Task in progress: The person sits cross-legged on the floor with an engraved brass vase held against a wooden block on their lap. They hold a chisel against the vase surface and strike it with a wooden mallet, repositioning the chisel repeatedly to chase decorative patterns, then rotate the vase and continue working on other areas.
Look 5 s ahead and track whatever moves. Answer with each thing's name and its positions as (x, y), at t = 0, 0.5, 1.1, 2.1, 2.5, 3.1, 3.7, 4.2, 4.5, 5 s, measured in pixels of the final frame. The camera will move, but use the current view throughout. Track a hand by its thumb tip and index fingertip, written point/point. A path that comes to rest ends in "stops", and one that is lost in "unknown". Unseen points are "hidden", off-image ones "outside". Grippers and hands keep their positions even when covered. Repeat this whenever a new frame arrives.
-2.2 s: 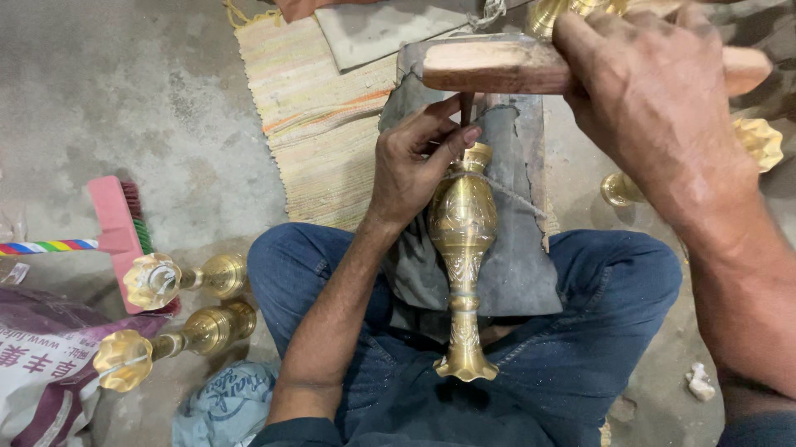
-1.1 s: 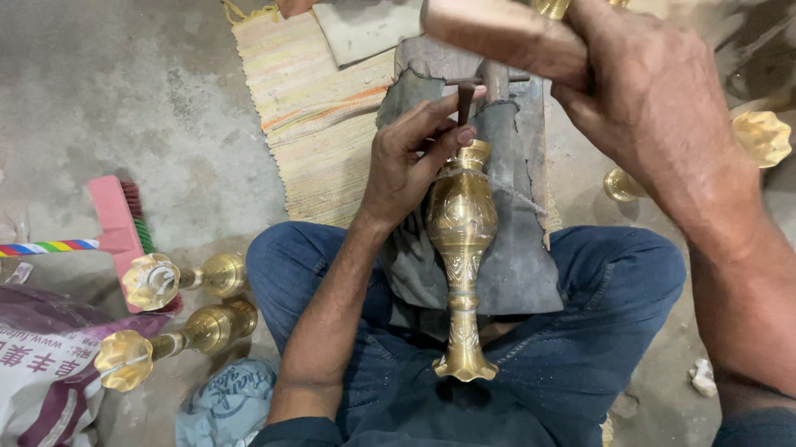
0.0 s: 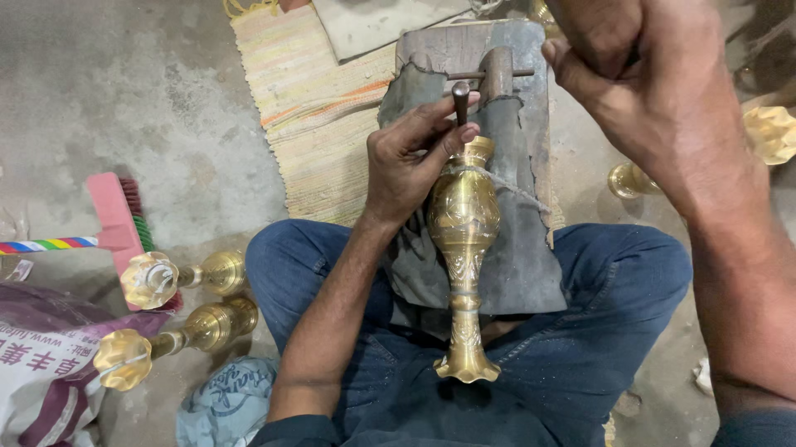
wooden mallet stick: (603, 31) (585, 69) (570, 72) (745, 124) (734, 165) (759, 230) (715, 234) (707, 236) (703, 232) (662, 88)
dark metal chisel: (461, 113) (462, 113) (462, 115) (397, 84) (420, 93) (412, 88) (412, 88) (413, 87) (414, 89) (461, 96)
left hand: (472, 136)/(468, 100) (472, 133)/(467, 100) (466, 138)/(461, 110) (411, 98)/(405, 70) (433, 113)/(429, 79) (427, 109)/(423, 74) (428, 106)/(423, 74) (429, 109)/(425, 78) (428, 108)/(424, 77) (470, 127)/(470, 85)
right hand: (585, 75)/(601, 24) (593, 77)/(601, 39) (562, 77)/(578, 44) (705, 97)/(731, 88) (737, 124)/(740, 121) (647, 159)/(697, 161) (619, 176)/(664, 184) (617, 176)/(668, 173) (616, 172)/(670, 176) (599, 132)/(640, 110)

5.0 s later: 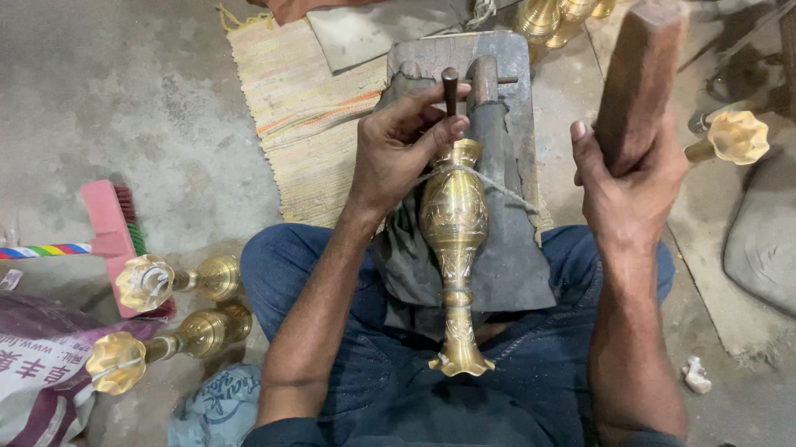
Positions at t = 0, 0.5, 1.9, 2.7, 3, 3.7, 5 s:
wooden mallet stick: (637, 93) (587, 99) (613, 109) (573, 116) (580, 118) (587, 114) (608, 87)
dark metal chisel: (450, 102) (486, 110) (471, 97) (496, 119) (498, 123) (495, 118) (486, 122)
left hand: (459, 131)/(458, 91) (485, 134)/(486, 99) (472, 128)/(472, 92) (492, 141)/(501, 105) (494, 145)/(503, 111) (493, 140)/(500, 103) (482, 141)/(491, 104)
right hand: (581, 135)/(618, 114) (562, 142)/(602, 106) (567, 140)/(580, 111) (563, 148)/(589, 119) (582, 144)/(603, 132) (591, 137)/(621, 116) (587, 128)/(618, 103)

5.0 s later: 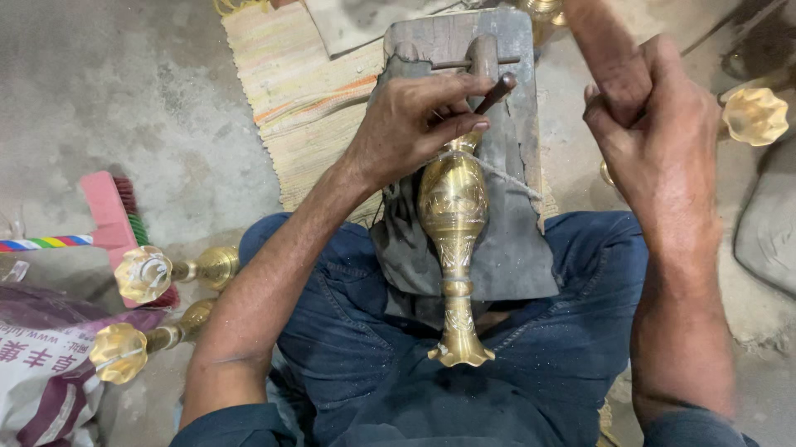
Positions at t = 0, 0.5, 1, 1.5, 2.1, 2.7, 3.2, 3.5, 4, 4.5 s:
wooden mallet stick: (616, 65) (572, 89) (547, 66) (480, 87) (500, 105) (584, 55) (584, 74) (591, 44) (581, 51) (580, 38)
dark metal chisel: (486, 104) (478, 100) (427, 70) (206, 417) (462, 85) (466, 99) stops
left hand: (483, 125)/(492, 85) (475, 123)/(479, 86) (439, 101)/(441, 64) (294, 385)/(325, 363) (461, 113)/(463, 74) (469, 123)/(465, 86) (469, 127)/(465, 83) (469, 124)/(463, 84) stops
right hand: (593, 109)/(626, 82) (589, 102)/(621, 77) (532, 113)/(558, 83) (468, 132)/(469, 134) (476, 128)/(481, 130) (594, 88)/(618, 28) (595, 81)/(625, 65) (597, 88)/(623, 74) (608, 87)/(633, 64) (598, 87)/(622, 75)

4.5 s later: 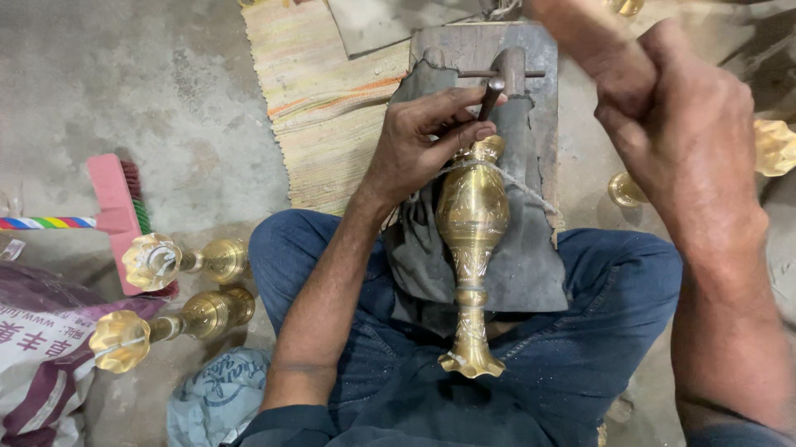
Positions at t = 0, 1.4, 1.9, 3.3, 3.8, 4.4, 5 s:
wooden mallet stick: (609, 60) (590, 75) (451, 127) (635, 82) (611, 86) (605, 90) (597, 79)
dark metal chisel: (486, 108) (472, 113) (355, 53) (500, 111) (499, 118) (506, 112) (500, 109)
left hand: (483, 134)/(486, 93) (475, 137)/(482, 98) (374, 61)/(361, 25) (496, 139)/(498, 99) (491, 139)/(499, 96) (504, 135)/(505, 95) (493, 139)/(497, 96)
right hand: (623, 109)/(649, 99) (630, 94)/(637, 65) (467, 156)/(479, 128) (623, 111)/(665, 100) (627, 125)/(649, 89) (612, 118)/(651, 95) (609, 102)/(651, 89)

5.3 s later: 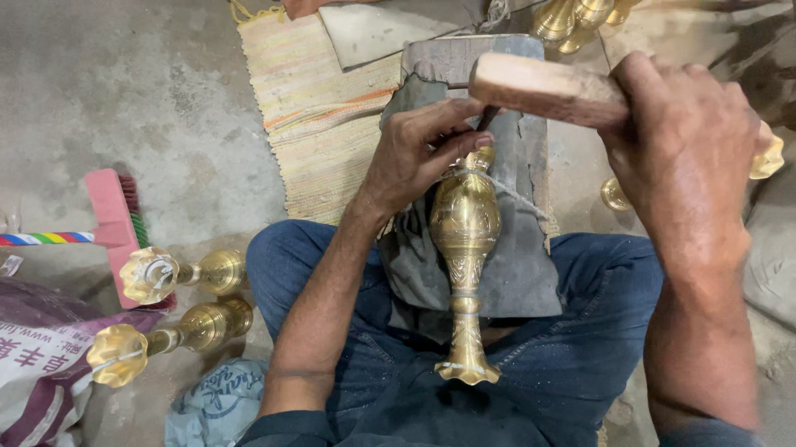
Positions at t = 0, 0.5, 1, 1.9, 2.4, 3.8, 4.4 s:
wooden mallet stick: (585, 99) (580, 81) (571, 100) (573, 88) (512, 74) (591, 99) (599, 93)
dark metal chisel: (485, 122) (483, 120) (476, 123) (457, 123) (453, 125) (498, 125) (499, 122)
left hand: (484, 142)/(489, 104) (479, 145)/(481, 107) (478, 147)/(479, 113) (463, 151)/(464, 118) (455, 146)/(459, 112) (491, 148)/(495, 106) (498, 146)/(499, 106)
right hand: (610, 115)/(635, 99) (602, 109)/(626, 96) (599, 108)/(624, 100) (599, 102)/(609, 79) (518, 109)/(535, 67) (618, 143)/(636, 105) (617, 133)/(638, 116)

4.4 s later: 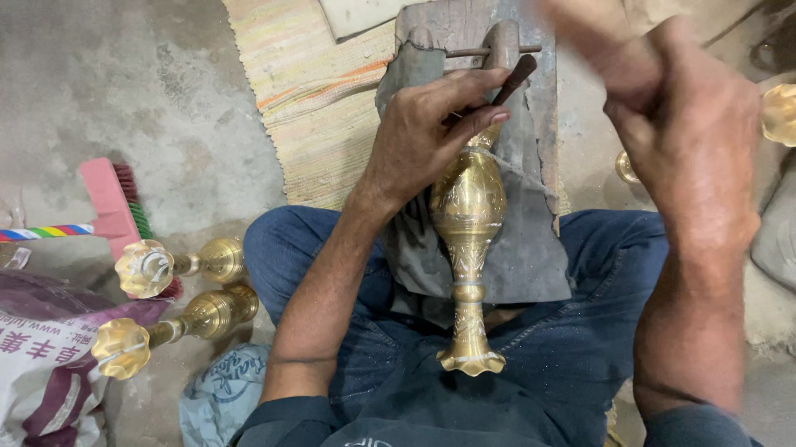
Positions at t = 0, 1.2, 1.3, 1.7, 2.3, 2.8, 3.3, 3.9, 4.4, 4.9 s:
wooden mallet stick: (616, 56) (604, 53) (591, 65) (593, 38) (576, 49) (579, 49) (577, 29) (511, 92) (600, 66) (612, 87)
dark metal chisel: (504, 93) (494, 90) (492, 96) (464, 92) (464, 101) (466, 101) (466, 98) (400, 50) (514, 91) (511, 106)
left hand: (503, 120)/(503, 75) (490, 123)/(495, 75) (490, 123)/(497, 75) (471, 118)/(476, 77) (470, 124)/(474, 82) (470, 127)/(473, 88) (470, 126)/(476, 84) (414, 76)/(409, 34) (510, 119)/(515, 74) (514, 121)/(520, 76)
right hand: (635, 100)/(660, 81) (628, 96)/(650, 75) (635, 101)/(651, 76) (618, 92)/(641, 65) (602, 72)/(606, 34) (619, 84)/(620, 46) (597, 70)/(608, 34) (484, 141)/(495, 137) (576, 108)/(608, 70) (630, 116)/(672, 93)

